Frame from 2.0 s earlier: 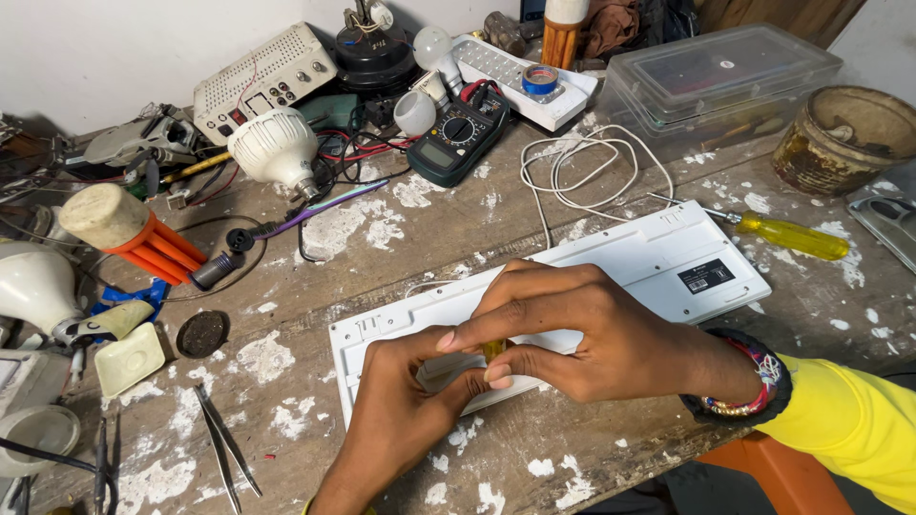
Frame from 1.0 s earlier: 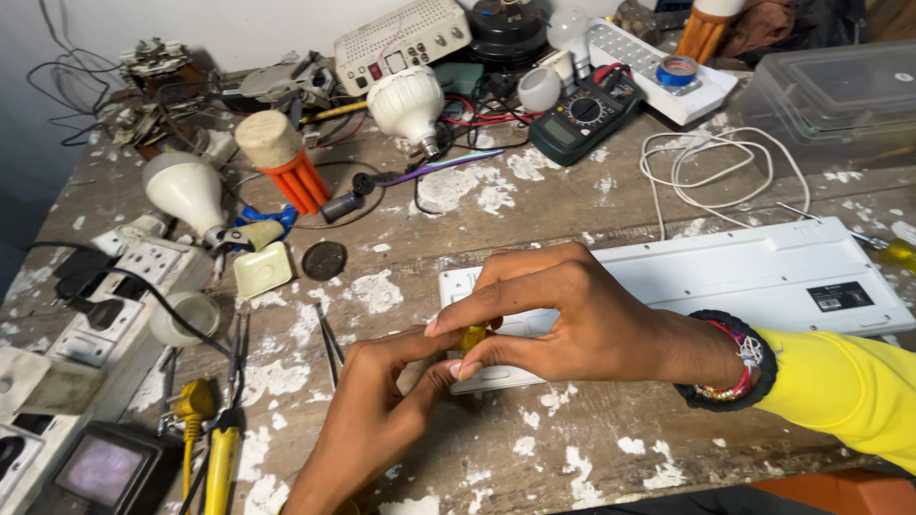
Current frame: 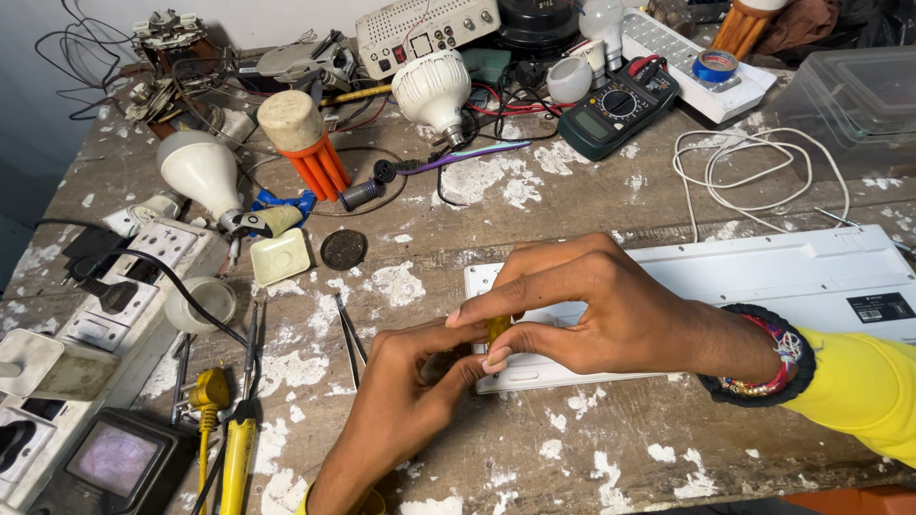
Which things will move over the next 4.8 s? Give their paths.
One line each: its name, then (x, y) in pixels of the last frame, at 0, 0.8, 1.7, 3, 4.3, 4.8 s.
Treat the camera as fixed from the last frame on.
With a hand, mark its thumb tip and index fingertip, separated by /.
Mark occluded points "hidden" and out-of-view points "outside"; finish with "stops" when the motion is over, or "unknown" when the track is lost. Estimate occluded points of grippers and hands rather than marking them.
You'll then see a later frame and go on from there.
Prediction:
small yellow screwdriver: (498, 330) (497, 346) (491, 363) (486, 344) (594, 278) (627, 272)
left hand: (489, 363)/(492, 341) (514, 382)/(490, 354) (488, 369)/(490, 358) (486, 367)/(483, 345) (581, 306)/(573, 277) (614, 295)/(609, 270)
right hand: (498, 351)/(457, 316) (506, 365)/(459, 333) (502, 403)/(463, 371) (503, 370)/(463, 347) (608, 286)/(591, 243) (643, 276)/(633, 238)

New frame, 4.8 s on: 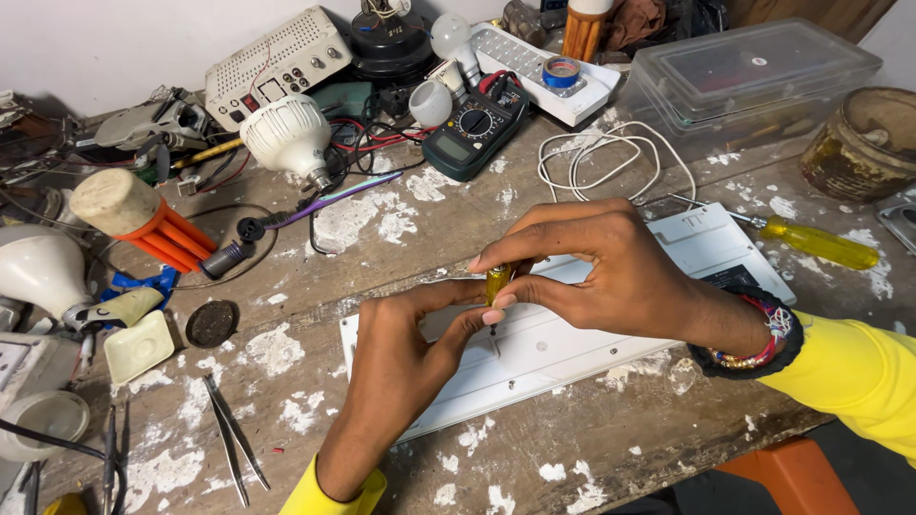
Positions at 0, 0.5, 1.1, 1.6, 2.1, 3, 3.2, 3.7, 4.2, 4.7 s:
left hand: (492, 316)/(487, 291) (485, 316)/(493, 292) (495, 327)/(498, 306) (514, 339)/(473, 294) (486, 326)/(488, 298) (519, 333)/(481, 304) (502, 327)/(498, 301) (497, 329)/(478, 295) (502, 332)/(490, 297) (504, 314)/(504, 288)
right hand: (506, 296)/(485, 263) (495, 310)/(489, 263) (503, 299)/(464, 277) (498, 313)/(461, 280) (501, 337)/(478, 287) (491, 313)/(485, 301) (495, 290)/(483, 265) (495, 326)/(479, 294) (495, 332)/(464, 284) (506, 286)/(497, 245)

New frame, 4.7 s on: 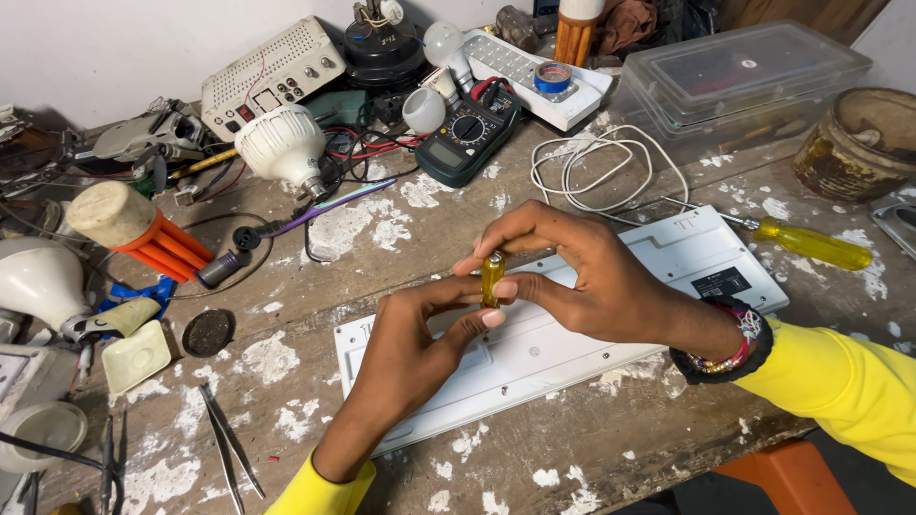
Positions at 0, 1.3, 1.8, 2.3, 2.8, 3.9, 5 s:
small yellow screwdriver: (491, 288) (587, 259) (588, 269) (582, 278) (591, 266) (597, 288) (584, 278)
left hand: (498, 319)/(498, 294) (526, 334)/(526, 297) (588, 295)/(597, 261) (582, 306)/(587, 278) (593, 295)/(600, 268) (601, 330)/(550, 294) (599, 315)/(573, 281)
right hand: (498, 292)/(488, 251) (586, 259)/(584, 211) (592, 280)/(614, 244) (591, 306)/(578, 254) (606, 265)/(587, 217) (597, 316)/(578, 268) (594, 312)/(568, 265)

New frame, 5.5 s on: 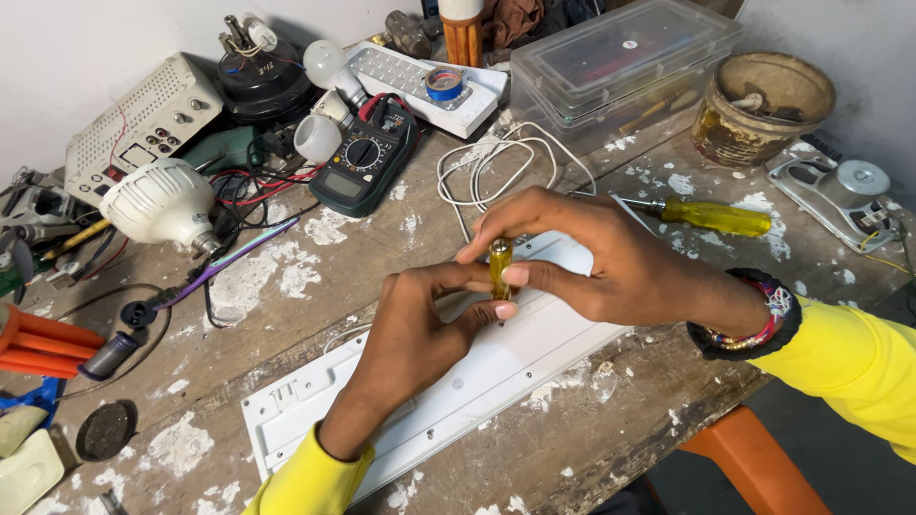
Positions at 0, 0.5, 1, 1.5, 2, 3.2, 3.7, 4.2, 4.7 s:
small yellow screwdriver: (501, 276) (521, 253) (595, 228) (592, 228) (590, 241) (595, 247) (584, 239) (604, 236) (591, 251)
left hand: (514, 312)/(510, 283) (538, 298)/(522, 271) (606, 255)/(590, 234) (598, 256)/(585, 236) (589, 269)/(598, 252) (591, 278)/(574, 258) (593, 266)/(597, 236) (604, 271)/(607, 241) (629, 286)/(569, 254)
right hand: (511, 284)/(489, 247) (526, 265)/(506, 222) (591, 240)/(590, 196) (589, 241)/(587, 194) (606, 238)/(582, 217) (594, 279)/(581, 226) (595, 245)/(573, 206) (605, 250)/(587, 204) (591, 280)/(583, 229)

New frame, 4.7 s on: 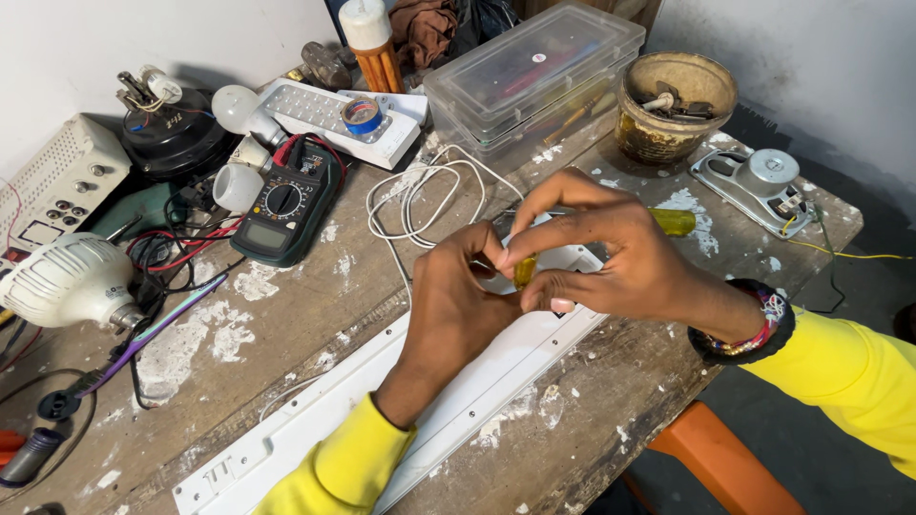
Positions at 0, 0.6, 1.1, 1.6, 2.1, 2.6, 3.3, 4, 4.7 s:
small yellow screwdriver: (524, 272) (512, 248) (517, 247) (530, 241) (592, 196) (593, 194) (570, 179) (374, 308) (220, 445)
left hand: (567, 301)/(507, 274) (534, 286)/(508, 271) (553, 286)/(497, 264) (546, 276)/(529, 242) (595, 231)/(585, 201) (599, 229)/(590, 199) (561, 207)/(568, 177) (385, 336)/(379, 305) (243, 469)/(234, 431)
right hand: (527, 302)/(507, 256) (521, 290)/(505, 258) (513, 270)/(518, 209) (538, 259)/(518, 215) (587, 213)/(578, 170) (590, 211)/(584, 166) (581, 172)/(566, 141) (377, 309)/(358, 279) (204, 479)/(175, 444)

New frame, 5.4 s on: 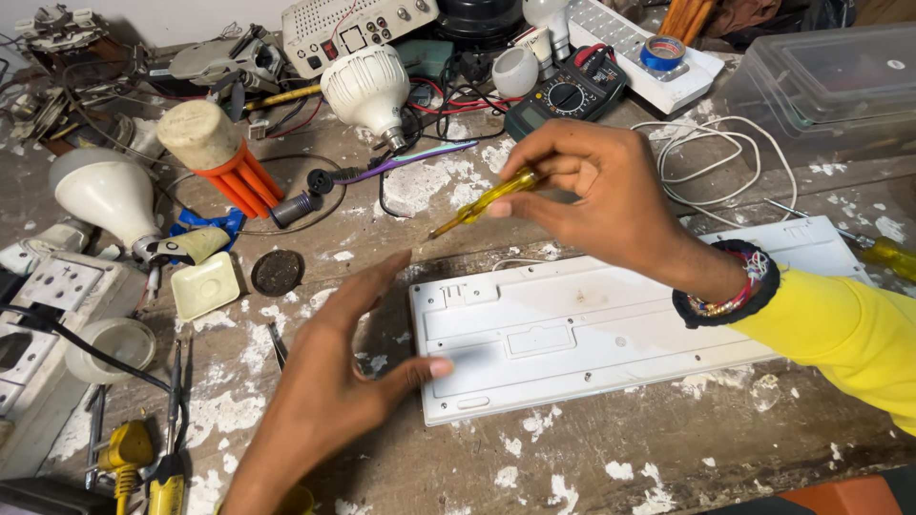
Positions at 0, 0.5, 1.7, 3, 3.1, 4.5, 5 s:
small yellow screwdriver: (487, 202) (528, 212) (627, 227) (627, 227) (627, 227) hidden hidden
white keyboard back cover: (634, 309) (634, 309) (634, 309) (606, 316) (609, 317) (610, 288) (601, 256)
left hand: (455, 370)/(406, 250) (493, 456)/(450, 269) (451, 419)/(428, 289) (421, 396)/(385, 305) (379, 335)/(386, 299) (388, 335)/(371, 262) (383, 364)/(364, 220)
right hand: (501, 207)/(502, 170) (545, 212)/(545, 185) (661, 209)/(648, 189) (822, 367)/(755, 246) (821, 366)/(751, 245) (851, 336)/(775, 214) (851, 294)/(757, 160)

